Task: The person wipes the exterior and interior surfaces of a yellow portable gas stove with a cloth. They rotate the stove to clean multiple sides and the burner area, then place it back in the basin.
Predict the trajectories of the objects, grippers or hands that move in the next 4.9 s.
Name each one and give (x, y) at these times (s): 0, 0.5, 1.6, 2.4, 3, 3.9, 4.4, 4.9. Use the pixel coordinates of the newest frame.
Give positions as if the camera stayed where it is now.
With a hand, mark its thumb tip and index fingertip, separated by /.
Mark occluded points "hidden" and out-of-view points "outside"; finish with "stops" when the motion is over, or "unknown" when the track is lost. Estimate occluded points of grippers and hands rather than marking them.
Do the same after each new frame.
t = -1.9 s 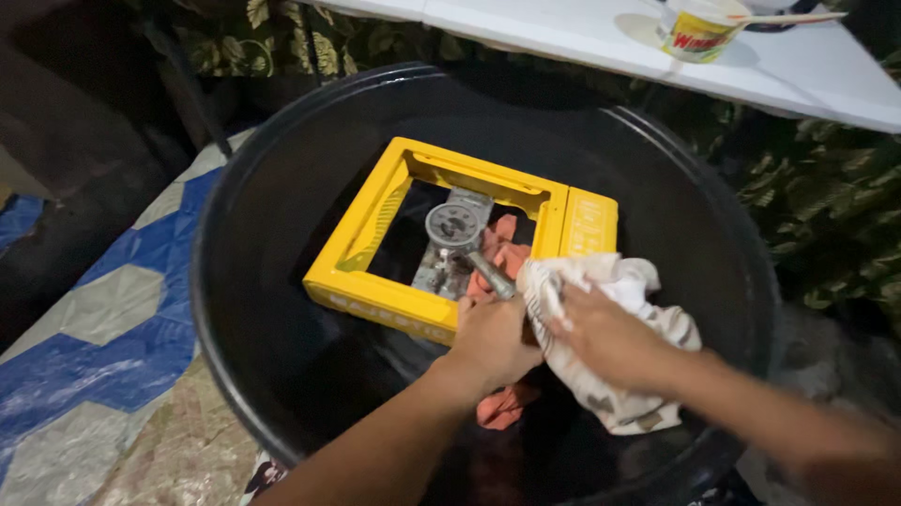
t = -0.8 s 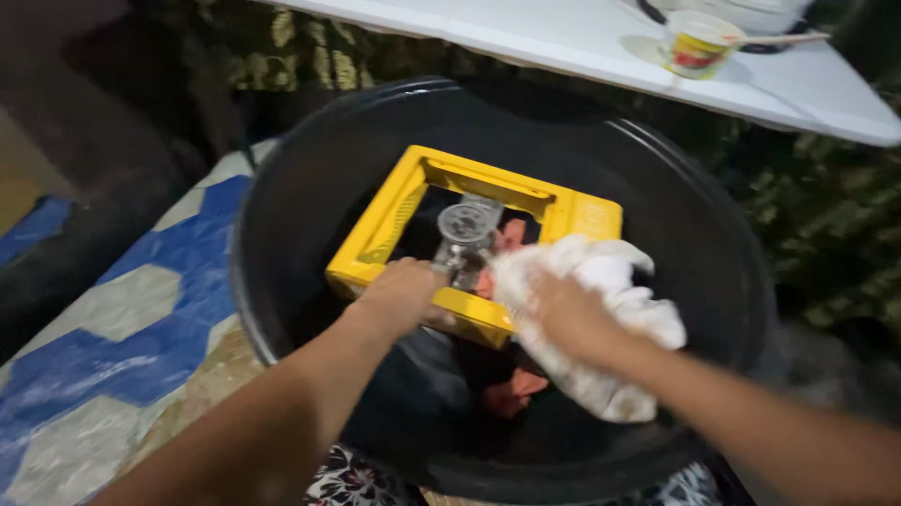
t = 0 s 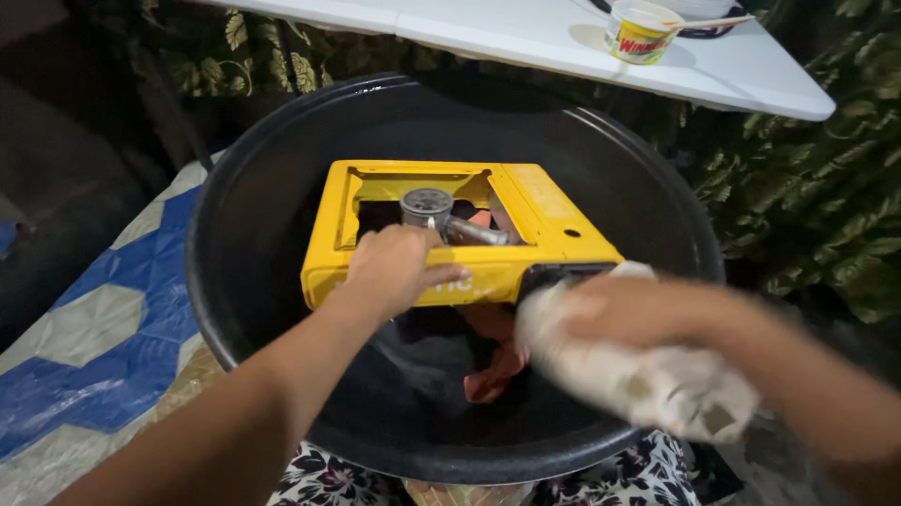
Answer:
yellow portable gas stove: (453, 235) (464, 225) (450, 237) (457, 244) (450, 248) (468, 251) (462, 248) (457, 240)
white patterned cloth: (636, 358) (511, 376) (511, 376) (501, 362) (578, 275) (509, 321) (559, 323) (578, 285)
salmon orange cloth: (493, 344) (477, 305) (536, 26) (531, 19) stops
left hand: (469, 278)/(433, 263) (479, 255)/(450, 229) (443, 314)/(430, 287) (451, 320)/(448, 290) (371, 293)/(329, 255) (364, 312)/(325, 253) (423, 302)/(379, 249) (437, 315)/(449, 270)
right hand: (561, 329)/(560, 329) (448, 298)/(446, 289) outside (496, 374)/(511, 355) (575, 240)/(579, 202) (453, 315)/(420, 294) (566, 266)/(559, 259) (614, 226)/(606, 218)

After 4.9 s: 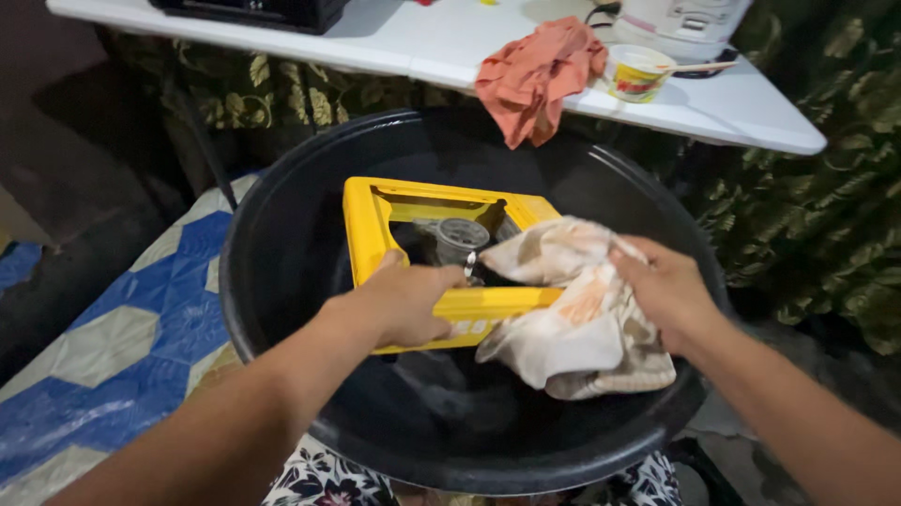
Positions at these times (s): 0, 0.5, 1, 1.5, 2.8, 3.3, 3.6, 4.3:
yellow portable gas stove: (465, 264) (522, 242) (470, 229) (462, 219) (461, 222) (457, 224) (458, 222) (464, 211)
white patterned cloth: (580, 309) (695, 222) (510, 268) (524, 245) (521, 251) (512, 251) (540, 221) (521, 240)
left hand: (445, 337)/(456, 293) (507, 249)/(493, 244) (455, 157)/(467, 198) (436, 150)/(454, 195) (461, 252)/(434, 214) (466, 256)/(442, 213) (466, 262)/(435, 213) (470, 263)/(443, 214)
right hand: (614, 253)/(606, 245) (799, 139)/(789, 137) (503, 185)/(483, 149) (495, 148)/(490, 133) (438, 192)/(452, 160) (432, 192)/(445, 176) (452, 130)/(475, 118) (430, 203)/(448, 185)

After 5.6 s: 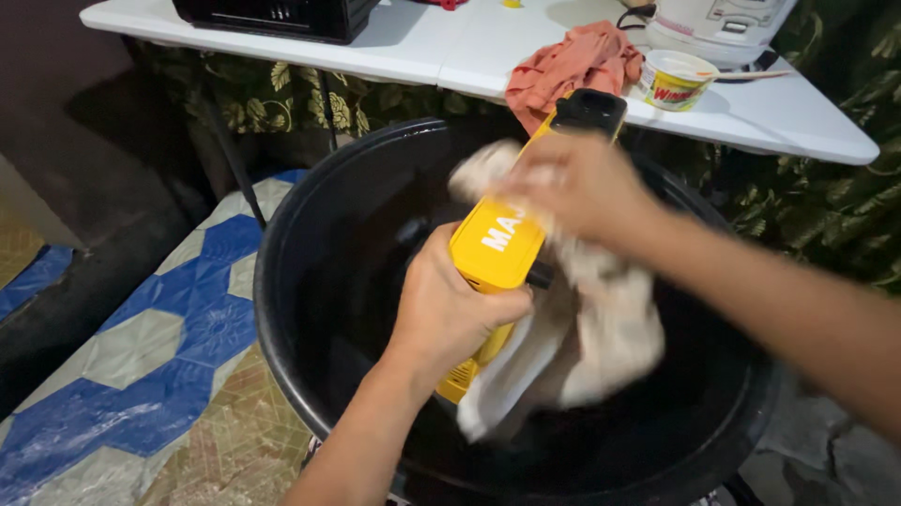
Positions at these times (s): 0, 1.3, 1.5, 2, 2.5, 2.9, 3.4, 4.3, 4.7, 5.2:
yellow portable gas stove: (514, 239) (538, 220) (538, 217) (534, 205) (537, 211) (541, 207) (551, 192) (554, 199) (546, 208) (544, 206)
white patterned cloth: (577, 295) (546, 292) (565, 301) (479, 363) (468, 388) (472, 384) (527, 341) (458, 371) (447, 396) (474, 376)
left hand: (528, 293)/(491, 236) (548, 283)/(493, 232) (510, 236)/(485, 224) (477, 222)/(482, 223) (475, 226)/(481, 224) (480, 222)/(487, 222) (495, 231)/(500, 221) (554, 240)/(498, 160) (540, 236)/(495, 161) (537, 234)/(491, 160)
right hand: (508, 194)/(525, 177) (572, 221)/(566, 208) (598, 254)/(587, 250) (531, 298)/(523, 293) (516, 324)/(512, 313) (524, 313)/(519, 306) (539, 249)/(559, 217) (503, 312)/(492, 312) (482, 340)/(469, 335) (520, 301)/(516, 296)

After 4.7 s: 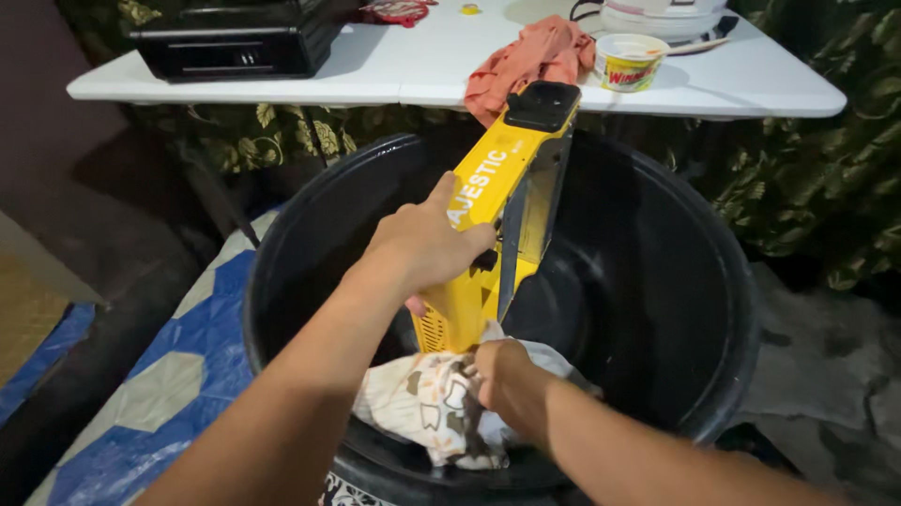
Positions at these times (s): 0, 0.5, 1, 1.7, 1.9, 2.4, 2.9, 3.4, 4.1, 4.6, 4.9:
yellow portable gas stove: (496, 208) (492, 206) (490, 217) (471, 235) (471, 231) (461, 237) (444, 240) (443, 246) (447, 252) (444, 248) (451, 241)
white patterned cloth: (443, 401) (462, 379) (510, 357) (552, 251) (563, 203) (553, 207) (532, 215) (532, 226) (510, 247) (530, 206) (545, 222)
left hand: (489, 236)/(444, 170) (484, 235)/(439, 169) (490, 237)/(439, 169) (495, 242)/(428, 218) (494, 241)/(429, 220) (489, 283)/(421, 230) (461, 279)/(417, 227) (461, 285)/(422, 227) (461, 292)/(430, 234) (459, 290)/(417, 229) (464, 287)/(421, 232)
right hand: (471, 342)/(458, 339) (498, 300)/(494, 295) (517, 263)/(505, 269) (478, 173)/(492, 149) (494, 134)/(499, 122) (481, 154)/(493, 134) (436, 165)/(465, 144) (445, 178)/(456, 163) (421, 229)/(430, 213) (441, 186)/(454, 172) (457, 149)/(467, 139)

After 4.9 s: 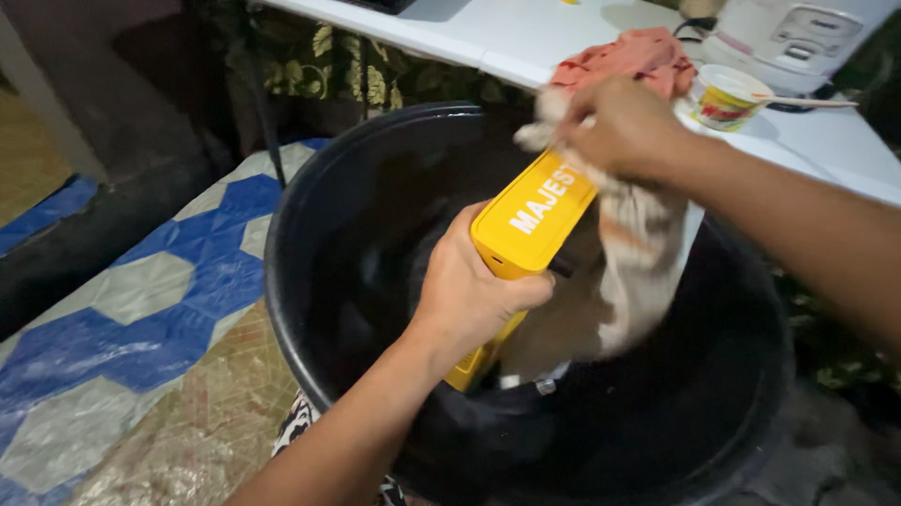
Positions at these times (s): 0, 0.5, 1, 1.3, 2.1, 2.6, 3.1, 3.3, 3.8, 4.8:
yellow portable gas stove: (542, 229) (540, 229) (597, 242) (616, 235) (598, 232) (576, 218) (561, 214) (543, 213) (528, 227) (530, 229)
white patterned cloth: (619, 239) (595, 291) (707, 334) (729, 366) (765, 337) (661, 317) (630, 322) (652, 262) (643, 254) (641, 286)
left hand: (545, 279)/(510, 211) (545, 275)/(509, 209) (657, 320)/(550, 239) (666, 380)/(596, 258) (622, 267)/(665, 175) (664, 254)/(663, 154) (686, 241)/(644, 151) (675, 227)/(633, 119) (663, 203)/(618, 141) (675, 192)/(620, 138)
right hand: (556, 139)/(566, 132) (556, 169)/(572, 160) (727, 229)/(711, 231) (679, 334)/(724, 260) (757, 286)/(769, 242) (742, 276)/(720, 275) (692, 275)/(683, 280) (719, 220)/(713, 227) (672, 215)/(677, 225) (657, 235)/(659, 235)

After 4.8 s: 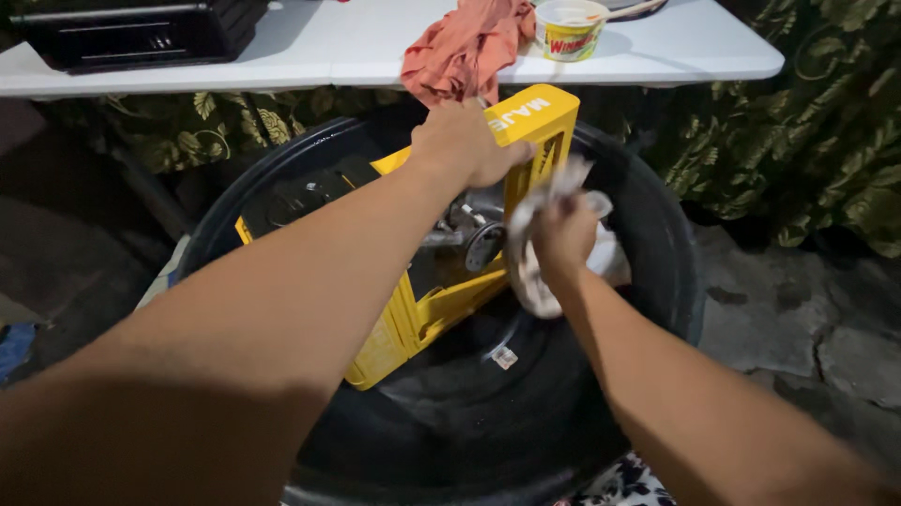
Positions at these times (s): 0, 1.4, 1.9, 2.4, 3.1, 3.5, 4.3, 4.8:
yellow portable gas stove: (420, 236) (422, 257) (437, 284) (432, 296) (435, 292) (432, 294) (440, 292) (440, 293)
white patterned cloth: (560, 246) (600, 266) (600, 280) (580, 306) (575, 308) (550, 314) (550, 319) (527, 331)
left hand: (535, 154)/(473, 117) (359, 279)/(354, 284) (353, 274)/(340, 314) (350, 306)/(356, 331) (351, 303)/(339, 324) (350, 304)/(335, 326) (355, 304)/(340, 330) (352, 309)/(336, 336)
right hand: (556, 193)/(560, 192) (536, 210)/(573, 204) (534, 225)/(554, 234) (532, 302)/(539, 263) (525, 309)/(505, 299) (510, 330)/(494, 311) (499, 344)/(478, 313) (466, 358)/(448, 327)

